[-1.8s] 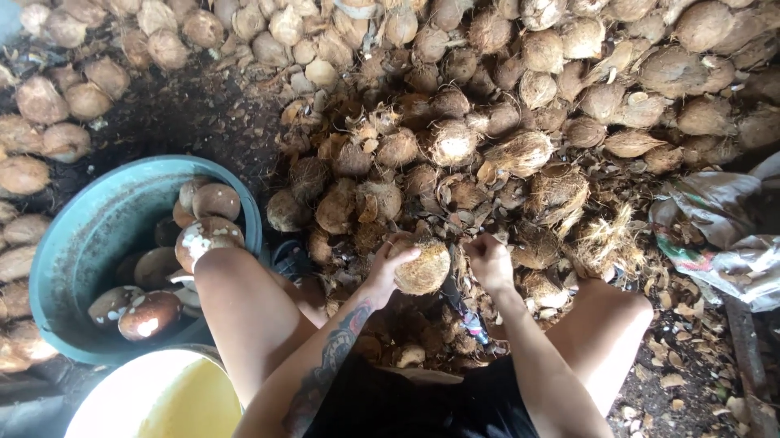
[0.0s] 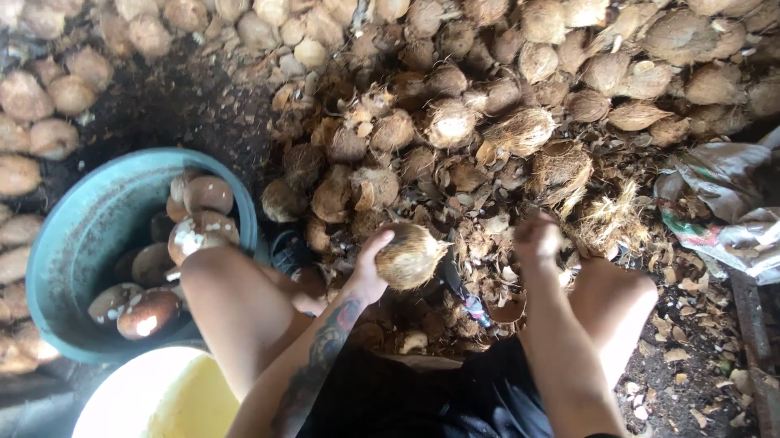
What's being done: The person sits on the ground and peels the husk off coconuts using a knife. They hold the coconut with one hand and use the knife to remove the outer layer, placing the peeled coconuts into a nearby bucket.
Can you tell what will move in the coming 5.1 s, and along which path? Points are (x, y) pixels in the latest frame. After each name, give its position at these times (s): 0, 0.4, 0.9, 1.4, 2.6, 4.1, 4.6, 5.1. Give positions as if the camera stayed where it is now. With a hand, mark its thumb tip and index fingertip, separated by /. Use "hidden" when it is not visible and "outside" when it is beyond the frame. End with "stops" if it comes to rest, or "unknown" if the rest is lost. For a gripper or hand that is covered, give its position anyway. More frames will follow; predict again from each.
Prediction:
brown coconut: (406, 255) (387, 254) (391, 253) (384, 249) (375, 260) stops
curved knife with purple handle: (461, 292) (461, 292) (461, 292) (461, 273) (433, 292) (419, 312) (406, 305) (435, 311)
left hand: (394, 229)/(402, 221) (370, 230)/(378, 229) (378, 230)/(379, 234) (367, 223)/(373, 223) (362, 249)/(365, 240) (345, 229)/(366, 231) (353, 237)/(367, 240) (360, 239)/(365, 239)
right hand: (536, 218)/(539, 216) (541, 261)/(538, 260) (537, 243)/(543, 250) (468, 317)/(478, 298) (426, 365)/(430, 361) (419, 343)/(425, 361) (419, 349)/(420, 347) (418, 349)/(420, 349)

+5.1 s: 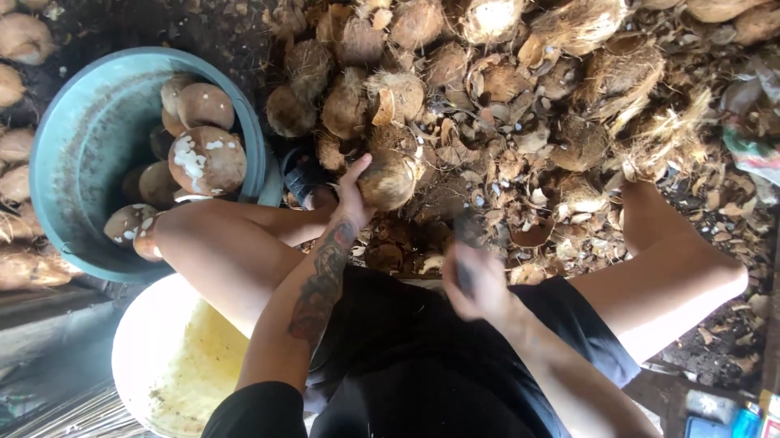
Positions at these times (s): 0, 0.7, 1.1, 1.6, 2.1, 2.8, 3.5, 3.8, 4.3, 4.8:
curved knife with purple handle: (467, 243) (446, 235) (553, 314) (541, 226) (454, 236) (528, 239) (599, 334) (457, 235) (453, 247) (470, 244)
left hand: (377, 155)/(382, 154) (358, 150)/(380, 150) (368, 153)/(380, 158) (369, 158)/(385, 161) (364, 160)/(378, 152) (372, 154)/(384, 160) (379, 160)/(388, 164) (368, 153)/(398, 153) (371, 153)/(388, 151) (381, 159)/(381, 160)
right hand: (439, 274)/(441, 274) (436, 266)/(438, 278) (449, 285)/(454, 287) (469, 276)/(467, 285) (444, 301)/(451, 311) (466, 288)/(469, 287) (457, 291)/(464, 294) (452, 273)/(454, 282) (442, 280)/(445, 289) (443, 279)/(446, 283)

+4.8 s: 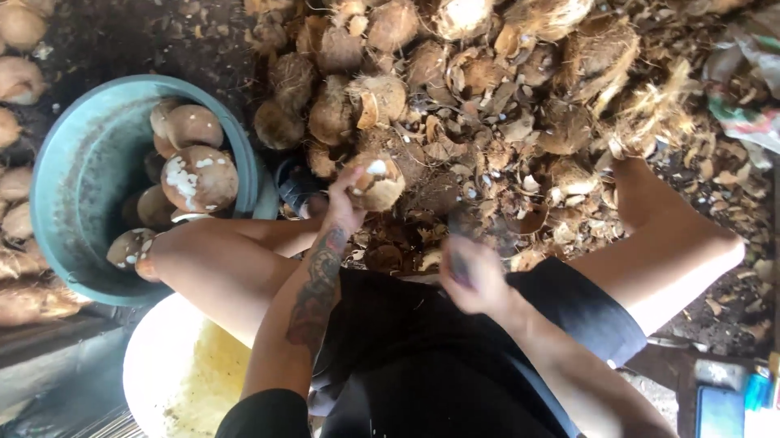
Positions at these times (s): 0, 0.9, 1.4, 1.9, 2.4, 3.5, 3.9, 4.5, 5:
brown coconut: (374, 181) (389, 191) (377, 183) (383, 195) (377, 191) (377, 193) (364, 174) (365, 174) (370, 180)
curved knife with purple handle: (461, 237) (462, 233) (452, 239) (435, 238) (562, 318) (500, 225) (451, 232) (444, 229) (417, 221)
left hand: (367, 162)/(367, 163) (378, 161)/(387, 164) (358, 157)/(377, 155) (370, 165)/(385, 166) (360, 157)/(379, 169) (359, 167)/(374, 170) (321, 146)/(352, 136) (337, 157)/(353, 150) (356, 156)/(367, 155)
right hand: (437, 274)/(441, 278) (459, 278)/(463, 289) (453, 274)/(453, 283) (442, 277)/(449, 262) (453, 288)/(454, 272) (455, 280)/(455, 281) (446, 269)/(449, 286) (434, 261)/(436, 272) (430, 270)/(431, 271)

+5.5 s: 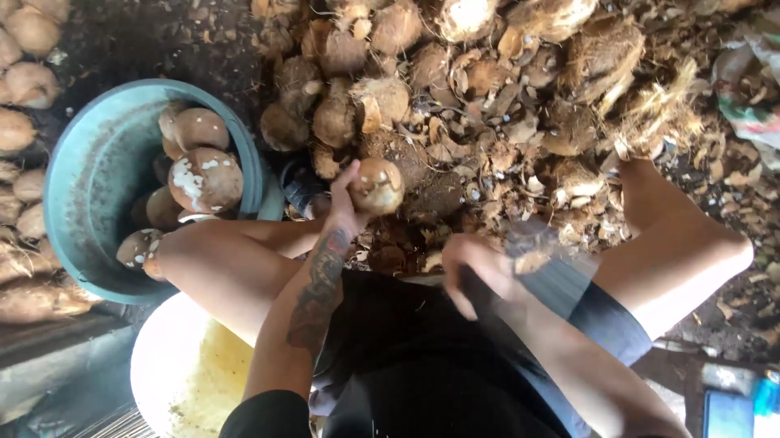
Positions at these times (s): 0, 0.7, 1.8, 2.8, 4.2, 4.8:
brown coconut: (375, 186) (375, 188) (383, 194) (380, 194) (380, 203) (379, 192)
curved knife with purple handle: (530, 280) (417, 227) (506, 214) (453, 247) (464, 234) (446, 233)
right hand: (433, 268)/(437, 268) (435, 273)/(439, 269) (463, 260)/(464, 270) (452, 275)/(452, 278) (462, 266)/(461, 275) (446, 267)/(453, 286)

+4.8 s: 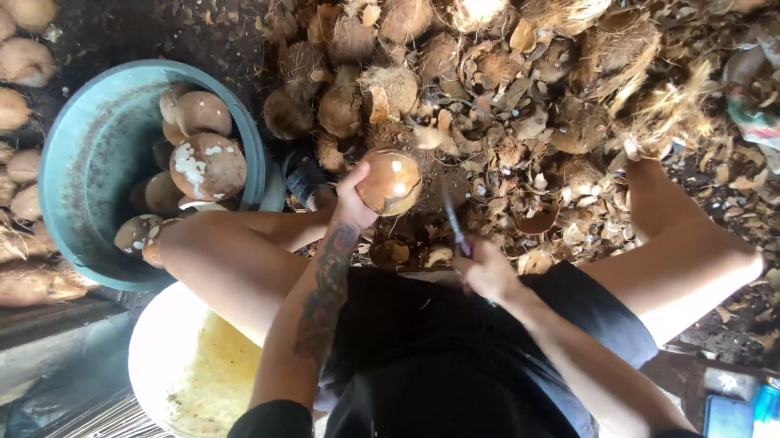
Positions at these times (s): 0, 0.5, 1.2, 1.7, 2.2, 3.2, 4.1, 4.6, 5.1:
brown coconut: (389, 181) (388, 184) (373, 167) (384, 177) (379, 164) (382, 170) (382, 171) (382, 170) (379, 165)
curved knife with purple handle: (456, 226) (444, 230) (620, 355) (519, 204) (487, 207) (459, 238) (588, 266) (491, 233) (471, 206)
left hand: (375, 155)/(386, 144) (376, 148)/(396, 156) (348, 142)/(368, 143) (361, 141)/(374, 146) (350, 134)/(375, 138) (353, 136)/(379, 141) (358, 138)/(379, 145) (356, 139)/(377, 145) (351, 132)/(376, 138)
right hand: (454, 261)/(460, 280) (448, 274)/(457, 277) (436, 279)/(450, 284) (463, 251)/(464, 258) (471, 254)/(468, 267) (440, 262)/(441, 270) (458, 268)/(462, 270) (467, 272)/(466, 272) (465, 262)/(469, 267)

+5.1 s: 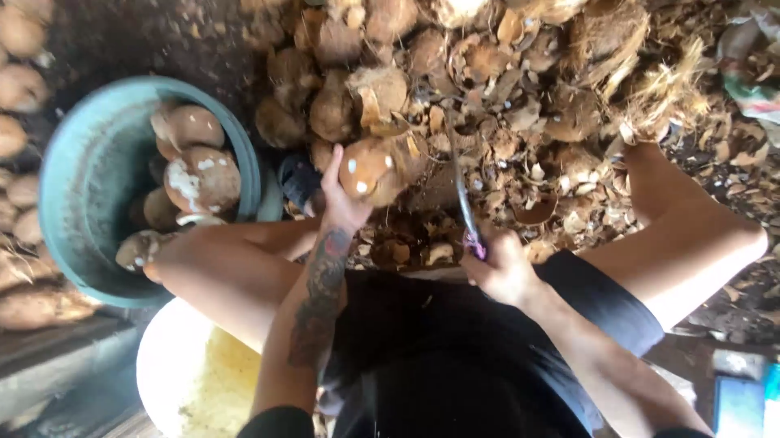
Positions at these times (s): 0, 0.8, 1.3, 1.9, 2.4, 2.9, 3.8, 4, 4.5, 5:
brown coconut: (372, 170) (382, 180) (389, 188) (386, 194) (383, 191) (378, 187) (383, 170) (383, 180) stops
curved knife with purple handle: (466, 204) (508, 260) (608, 272) (566, 287) (531, 200) (470, 191) (453, 206) (526, 170) (418, 221) (517, 343)
left hand: (340, 140)/(367, 144) (360, 150)/(377, 155) (371, 163)/(377, 165) (373, 163)/(382, 169) (364, 162)/(375, 165) (363, 158)/(373, 160) (363, 148)/(380, 150) (357, 154)/(378, 152) (367, 162)/(379, 151) (364, 155)/(373, 159)
right hand: (465, 261)/(469, 266) (464, 258)/(464, 265) (457, 256)/(452, 254) (468, 270)/(470, 272) (475, 256)/(480, 263) (474, 255)/(477, 260) (437, 262)/(437, 261) (453, 259)/(454, 243) (438, 271)/(448, 274) (444, 277)/(446, 281)

